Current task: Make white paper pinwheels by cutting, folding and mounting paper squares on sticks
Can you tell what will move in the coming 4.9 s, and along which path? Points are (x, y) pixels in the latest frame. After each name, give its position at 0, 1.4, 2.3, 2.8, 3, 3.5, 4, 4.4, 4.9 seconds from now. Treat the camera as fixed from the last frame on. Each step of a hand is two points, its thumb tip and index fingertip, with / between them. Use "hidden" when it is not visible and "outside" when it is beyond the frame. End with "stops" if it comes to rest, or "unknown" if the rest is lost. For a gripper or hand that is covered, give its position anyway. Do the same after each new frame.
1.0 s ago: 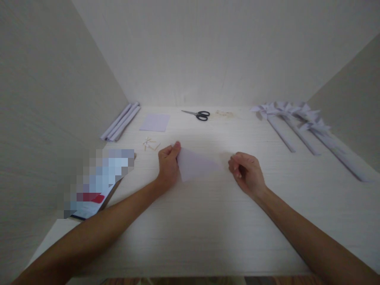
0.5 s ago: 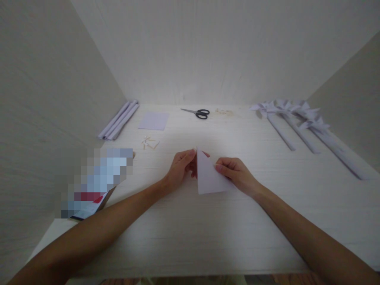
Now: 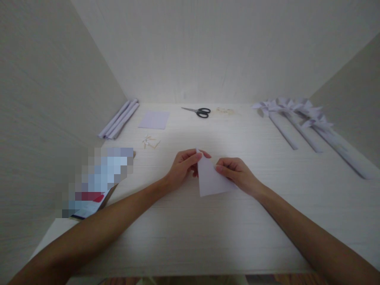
white paper square: (211, 176) (204, 168) (213, 163) (213, 162) (215, 159) (216, 158) (214, 154) (215, 155) (212, 154)
left hand: (203, 153)/(209, 158) (195, 143)/(200, 150) (200, 147)/(200, 154) (199, 147)/(200, 154) (206, 155)/(206, 154) (206, 160)/(201, 164) (197, 151)/(197, 149) (194, 151)/(197, 148) (192, 150)/(195, 146)
right hand: (214, 166)/(220, 175) (212, 174)/(207, 162) (222, 158)/(214, 167) (221, 159)/(217, 170) (225, 154)/(214, 161) (229, 150)/(231, 152) stops

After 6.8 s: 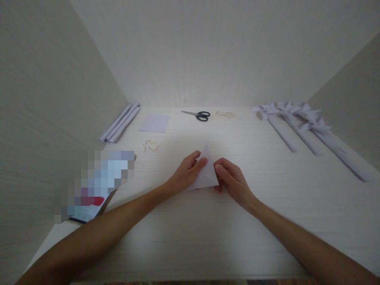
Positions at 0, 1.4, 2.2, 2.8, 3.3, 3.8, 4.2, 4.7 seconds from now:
white paper square: (205, 174) (207, 181) (217, 198) stops
left hand: (208, 157)/(205, 163) (210, 165)/(207, 173) (220, 184)/(218, 189) (220, 189)/(216, 196) (220, 190)/(214, 197) (221, 189)/(215, 197) (220, 188)/(218, 195) (220, 189)/(214, 196)
right hand: (215, 166)/(215, 173) (207, 178)/(211, 184) (219, 169)/(220, 171) (219, 172)/(222, 175) (219, 172)/(222, 177) (220, 172)/(222, 177) (224, 167)/(220, 174) (218, 171)/(220, 176)

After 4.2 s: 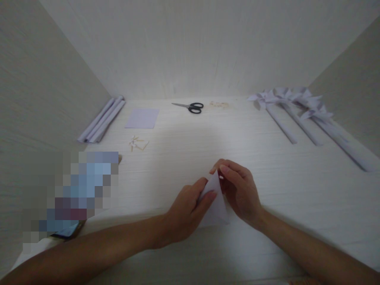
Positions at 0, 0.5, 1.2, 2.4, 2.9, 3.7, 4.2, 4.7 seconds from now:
white paper square: (214, 206) (213, 206) (213, 205) (215, 204) (215, 204) (216, 202) (220, 170) (192, 164)
left hand: (216, 191)/(213, 197) (215, 191)/(209, 199) (215, 191)/(209, 198) (216, 191)/(209, 197) (215, 190)/(207, 197) (216, 189)/(210, 194) (207, 172)/(207, 173) (178, 146)/(182, 142)
right hand: (219, 168)/(214, 176) (213, 172)/(214, 178) (212, 173)/(214, 179) (214, 171)/(212, 176) (211, 172)/(214, 179) (213, 171)/(216, 178) (231, 146)/(234, 154) (215, 165)/(222, 173)

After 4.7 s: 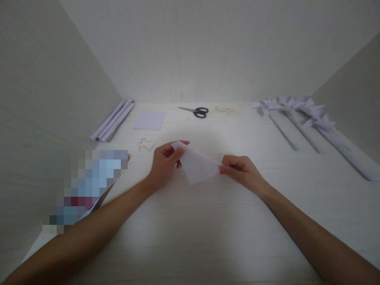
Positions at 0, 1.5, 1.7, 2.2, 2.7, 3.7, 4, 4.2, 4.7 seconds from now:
left hand: (185, 147)/(188, 143) (182, 146)/(185, 146) (181, 145)/(184, 143) (181, 145)/(184, 145) (181, 144)/(184, 147) (180, 141)/(181, 145) (181, 140)/(178, 148) (182, 143)/(180, 148) (183, 146)/(183, 148)
right hand: (219, 167)/(225, 175) (220, 172)/(227, 181) (219, 173)/(227, 181) (219, 173)/(227, 182) (219, 173)/(228, 182) (220, 170)/(224, 178) (224, 165)/(227, 176) (225, 163)/(231, 175) (229, 161)/(235, 170)

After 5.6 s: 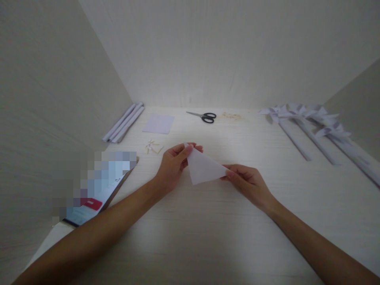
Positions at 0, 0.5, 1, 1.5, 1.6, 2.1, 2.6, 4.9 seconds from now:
white paper square: (203, 168) (201, 169) (201, 169) (212, 166) (215, 167) (216, 167) (217, 171) (217, 165)
left hand: (193, 146)/(195, 145) (188, 141)/(194, 143) (188, 140)/(195, 144) (194, 146)/(198, 149) (197, 149)/(200, 150) (199, 151)/(199, 151) (204, 158)/(202, 156) (199, 152)/(199, 153)
right hand: (226, 172)/(222, 179) (224, 174)/(222, 182) (224, 175)/(221, 183) (235, 164)/(231, 163) (237, 162)/(234, 161) (239, 160)/(237, 157) (236, 160)/(232, 160) unknown

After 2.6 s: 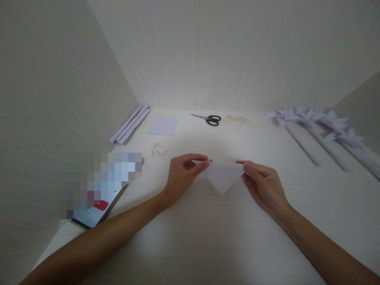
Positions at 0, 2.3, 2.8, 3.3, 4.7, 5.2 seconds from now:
white paper square: (223, 175) (224, 169) (225, 170) (225, 171) (222, 167) (227, 175)
left hand: (210, 161)/(208, 159) (205, 155)/(205, 156) (207, 158)/(206, 157) (208, 161)/(207, 162) (200, 151)/(202, 153) (209, 157)/(206, 172)

